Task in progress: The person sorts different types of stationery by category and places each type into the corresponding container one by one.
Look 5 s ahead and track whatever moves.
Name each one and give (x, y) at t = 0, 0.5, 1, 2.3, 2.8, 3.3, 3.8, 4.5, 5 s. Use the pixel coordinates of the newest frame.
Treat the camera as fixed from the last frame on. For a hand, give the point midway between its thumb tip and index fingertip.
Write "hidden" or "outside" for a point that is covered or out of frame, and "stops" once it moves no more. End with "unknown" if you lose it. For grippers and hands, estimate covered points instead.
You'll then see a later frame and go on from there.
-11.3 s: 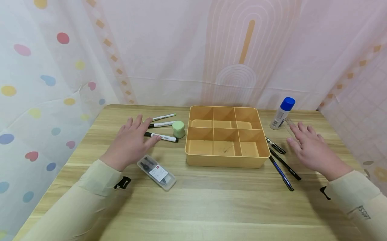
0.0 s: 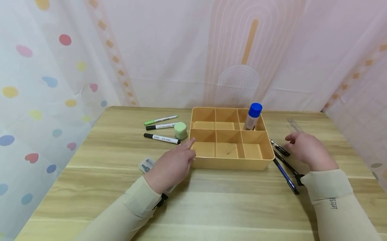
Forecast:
black pen with white label: (279, 148) (279, 148) (279, 148) (280, 145) (280, 137) (284, 130) (291, 118) (286, 115) (279, 120)

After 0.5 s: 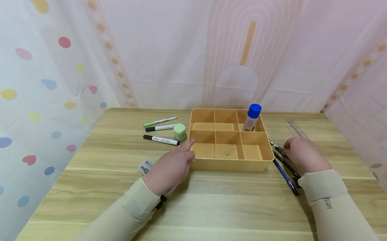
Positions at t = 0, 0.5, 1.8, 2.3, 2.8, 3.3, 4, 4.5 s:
black pen with white label: (279, 149) (278, 149) (279, 146) (279, 138) (284, 130) (290, 119) (285, 116) (278, 121)
right hand: (274, 149) (274, 152) (278, 149) (281, 146) (283, 142) (286, 132) (284, 128) (281, 130)

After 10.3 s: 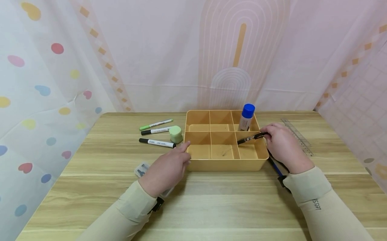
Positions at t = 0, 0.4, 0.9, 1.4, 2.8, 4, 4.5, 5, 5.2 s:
right hand: (253, 133) (253, 132) (253, 131) (256, 128) (271, 145) (276, 160) (276, 167) (279, 169) (280, 169)

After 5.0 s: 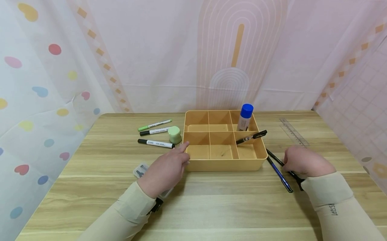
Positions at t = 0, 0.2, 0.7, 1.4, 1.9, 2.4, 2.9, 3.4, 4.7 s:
slim all-black pen: (283, 165) (283, 165) (283, 165) (283, 165) (283, 165) (284, 165) (284, 163) (284, 159) (287, 148)
right hand: (278, 169) (279, 168) (280, 168) (281, 167) (281, 166) (281, 166) (281, 166) (282, 165) (282, 152)

